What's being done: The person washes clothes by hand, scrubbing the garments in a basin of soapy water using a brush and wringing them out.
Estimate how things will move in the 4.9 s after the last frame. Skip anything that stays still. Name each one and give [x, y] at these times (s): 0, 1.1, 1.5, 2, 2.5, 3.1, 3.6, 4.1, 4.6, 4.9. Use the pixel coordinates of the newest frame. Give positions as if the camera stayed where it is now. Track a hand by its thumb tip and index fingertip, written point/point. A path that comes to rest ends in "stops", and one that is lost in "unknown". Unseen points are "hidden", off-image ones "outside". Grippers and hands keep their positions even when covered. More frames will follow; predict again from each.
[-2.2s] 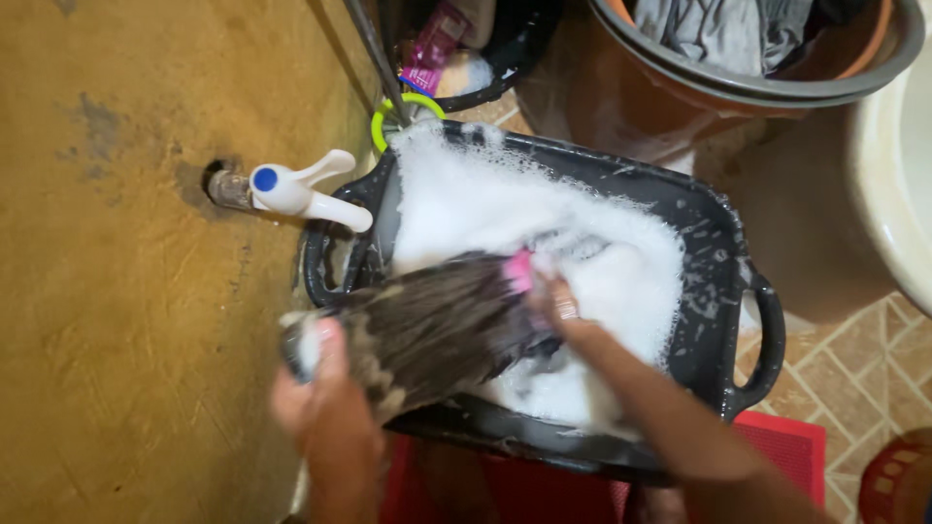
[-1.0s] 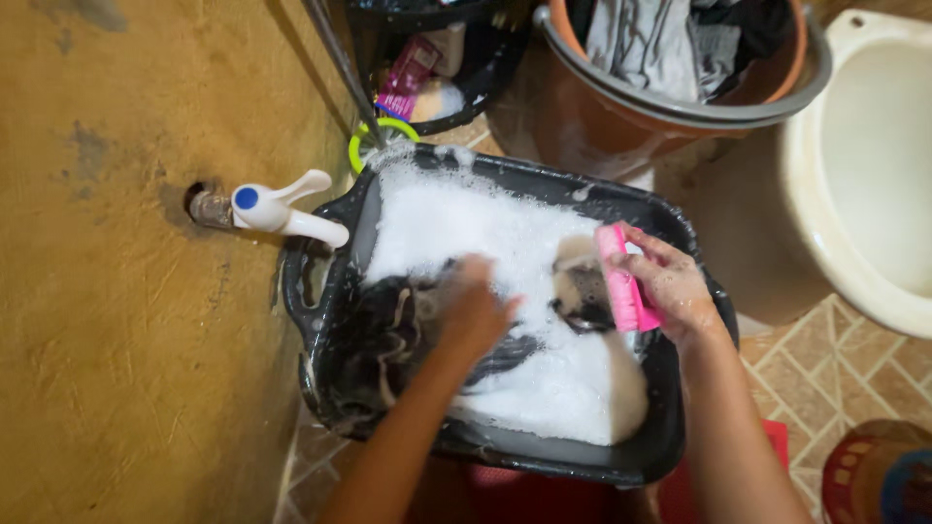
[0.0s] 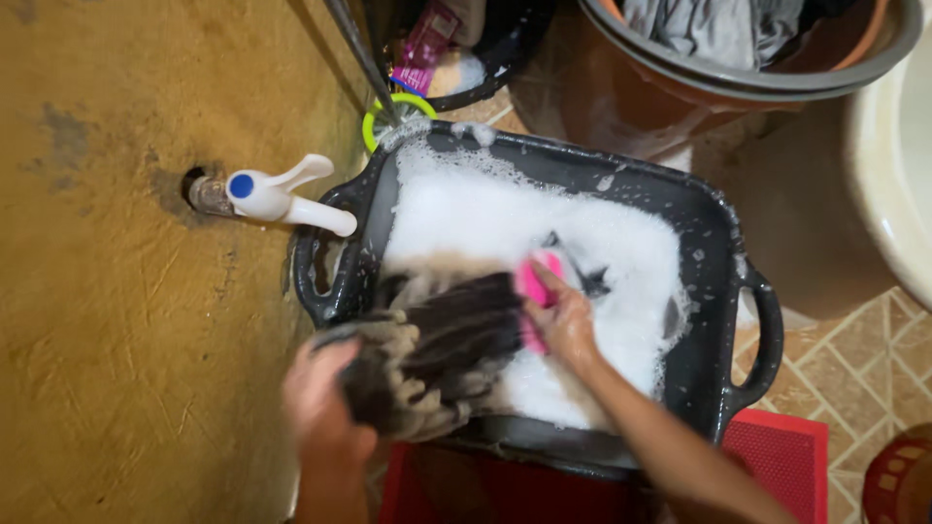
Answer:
pink scrub brush: [539, 295] [594, 274] [688, 190] [571, 274] [524, 284] [570, 305] [537, 363] [628, 348] outside outside
dark wet garment: [430, 349] [461, 335] [528, 310] [439, 326] [428, 351] [447, 345] [472, 353] [531, 378] [725, 399] [764, 388]
left hand: [366, 357]/[363, 343] [440, 325]/[431, 312] [447, 334]/[447, 341] [490, 334]/[486, 325] [382, 365]/[379, 348] [504, 424]/[495, 362] [442, 377]/[394, 334] [482, 346]/[464, 321] [644, 445]/[603, 336] [581, 386]/[585, 351]
right hand: [513, 298]/[530, 270] [588, 312]/[584, 309] [667, 201]/[665, 204] [552, 282]/[550, 252] [516, 301]/[516, 276] [559, 298]/[556, 272] [531, 413]/[520, 383] [677, 457]/[660, 448] outside/[899, 228] outside

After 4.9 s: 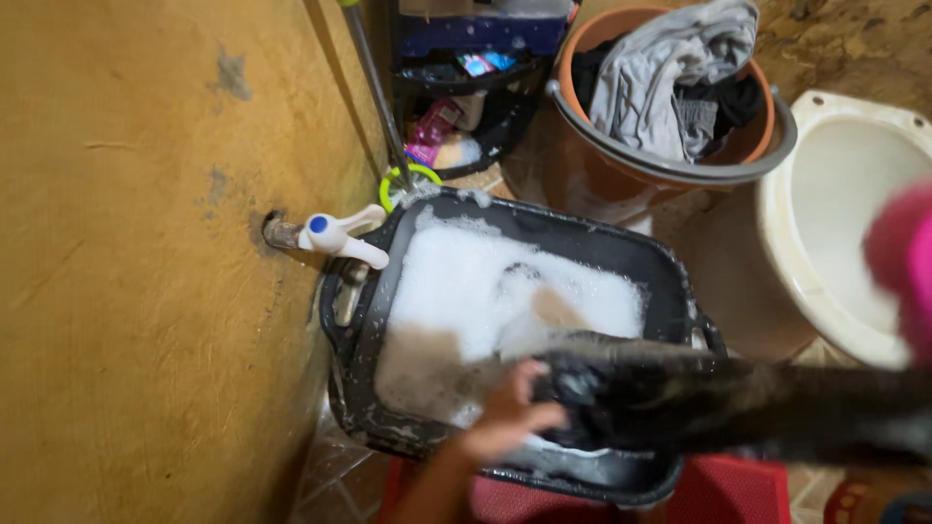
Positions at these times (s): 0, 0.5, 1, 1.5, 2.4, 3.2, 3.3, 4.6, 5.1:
pink scrub brush: [906, 262] [604, 260] [556, 311] [547, 336] [462, 341] [559, 324] [586, 308] [424, 364] [448, 352]
dark wet garment: [699, 405] [500, 329] [473, 354] [441, 368] [476, 360] [450, 387] [463, 391] [464, 355] [439, 363]
left hand: [562, 412]/[565, 386] [428, 368]/[435, 345] [397, 352]/[397, 342] [377, 368]/[378, 361] [453, 391]/[446, 379] [396, 412]/[426, 369] [389, 418]/[420, 374] [404, 361]/[409, 360] [399, 366]/[394, 368]
right hand: [822, 228]/[804, 228] [589, 295]/[591, 283] [540, 337]/[553, 298] [551, 311]/[540, 311] [452, 381]/[460, 336] [563, 351]/[561, 344] [593, 352]/[586, 340] [429, 384]/[429, 364] [447, 372]/[459, 329]

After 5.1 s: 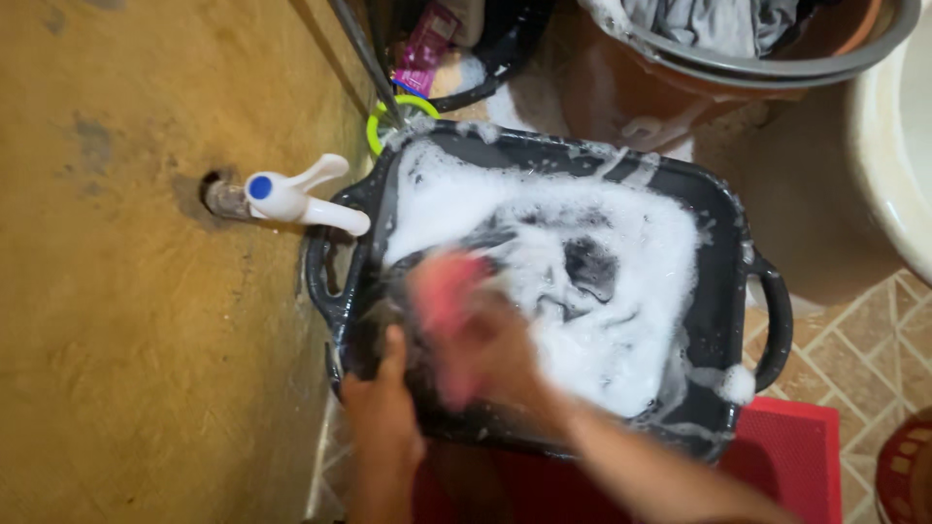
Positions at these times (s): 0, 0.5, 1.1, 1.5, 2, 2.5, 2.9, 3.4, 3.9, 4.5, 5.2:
pink scrub brush: [449, 313] [612, 305] [699, 283] [604, 291] [700, 160] [593, 272] [673, 142] [535, 262] [494, 276] [586, 282] [611, 240]
dark wet garment: [437, 327] [423, 341] [444, 340] [453, 329] [514, 309] [481, 343] [522, 296] [449, 345] [450, 351] [460, 314] [472, 316]
left hand: [389, 335]/[386, 335] [291, 354]/[301, 331] [562, 317]/[555, 298] [537, 336]/[531, 294] [507, 372]/[482, 337] [461, 359]/[470, 359] [415, 336]/[406, 330] [383, 342]/[395, 336] [395, 369]/[400, 363] [496, 360]/[475, 339] [463, 317]/[457, 307]
right hand: [449, 336]/[461, 285] [610, 272]/[608, 261] [679, 271]/[678, 247] [560, 351]/[575, 302] [653, 188]/[660, 189] [570, 304]/[573, 282] [623, 181]/[649, 149] [536, 289]/[538, 250] [507, 295]/[501, 281] [560, 331]/[564, 303] [597, 275]/[594, 268]

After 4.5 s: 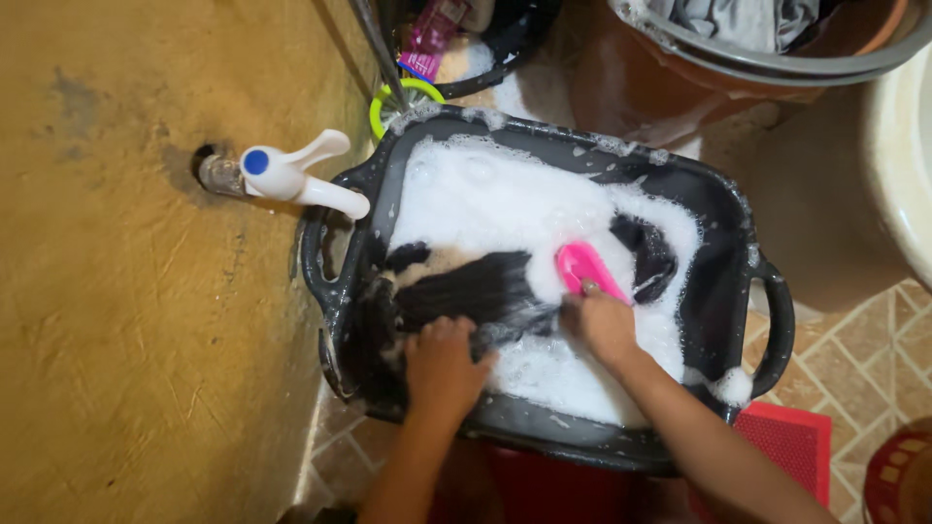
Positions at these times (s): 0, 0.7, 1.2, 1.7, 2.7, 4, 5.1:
pink scrub brush: [588, 277] [619, 235] [610, 252] [471, 289] [595, 286] [513, 276] [631, 278]
dark wet garment: [459, 303] [472, 305] [482, 314] [508, 292] [474, 342] [440, 332] [429, 315]
left hand: [494, 351]/[474, 329] [463, 305]/[458, 295] [465, 348]/[450, 318] [425, 305]/[426, 304] [524, 410]/[523, 414] [337, 359]/[305, 334] [514, 270]/[490, 243]
right hand: [559, 325]/[564, 297] [601, 269]/[599, 263] [609, 304]/[606, 284] [495, 278]/[510, 249] [585, 272]/[600, 247] [526, 306]/[532, 303] [623, 258]/[620, 237]

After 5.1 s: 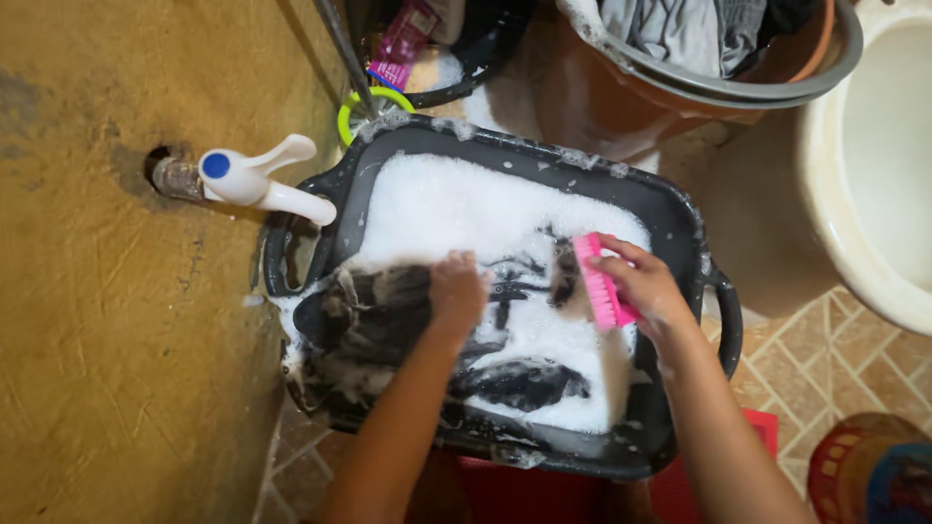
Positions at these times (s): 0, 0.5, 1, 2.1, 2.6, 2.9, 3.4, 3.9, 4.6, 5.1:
pink scrub brush: [604, 281] [587, 225] [535, 242] [450, 311] [505, 271] [446, 319] [754, 114] [601, 265] [443, 282] [459, 284]
dark wet garment: [408, 320] [429, 333] [433, 342] [385, 348] [418, 347] [397, 357] [505, 256] [477, 301] [389, 322] [408, 345]
left hand: [493, 275]/[468, 248] [451, 375]/[458, 356] [401, 403]/[382, 367] [344, 329]/[350, 323] [387, 356]/[389, 348] [480, 459]/[497, 413] [355, 331]/[352, 318] [454, 310]/[416, 277] [431, 293]/[432, 291] [361, 313]/[373, 312]
right hand: [596, 262]/[594, 241] [562, 261]/[562, 237] [531, 269]/[534, 275] [469, 302]/[446, 295] [500, 307]/[500, 271] [477, 320]/[474, 318] [691, 210]/[678, 186] [575, 289]/[582, 257] [440, 302]/[453, 256] [460, 293]/[456, 262]

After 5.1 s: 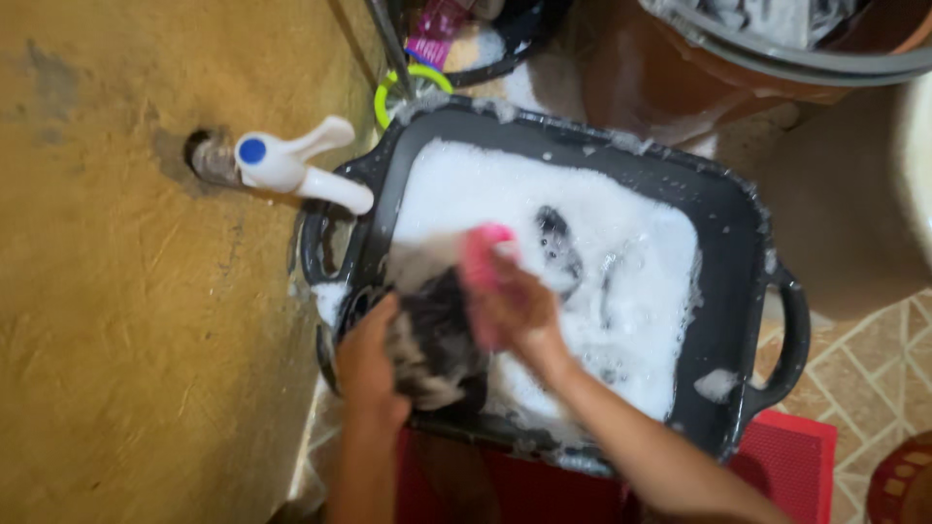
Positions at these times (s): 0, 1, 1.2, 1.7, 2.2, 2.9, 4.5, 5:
pink scrub brush: [488, 277] [523, 291] [578, 279] [544, 290] [687, 219] [789, 167] [443, 309] [492, 270]
dark wet garment: [434, 338] [457, 366] [504, 351] [521, 365] [545, 339] [542, 282] [512, 309] [462, 313]
left hand: [388, 304]/[400, 303] [425, 391]/[427, 351] [606, 440]/[610, 415] [454, 300]/[420, 285] [535, 309]/[532, 301] [376, 314]/[393, 258] [410, 317]/[428, 310] [402, 318]/[424, 302]
right hand: [489, 286]/[485, 254] [518, 306]/[512, 270] [572, 276]/[575, 249] [514, 354]/[526, 320] [639, 283]/[646, 257] [790, 245]/[764, 229] [479, 336]/[467, 300] [500, 276]/[499, 248]

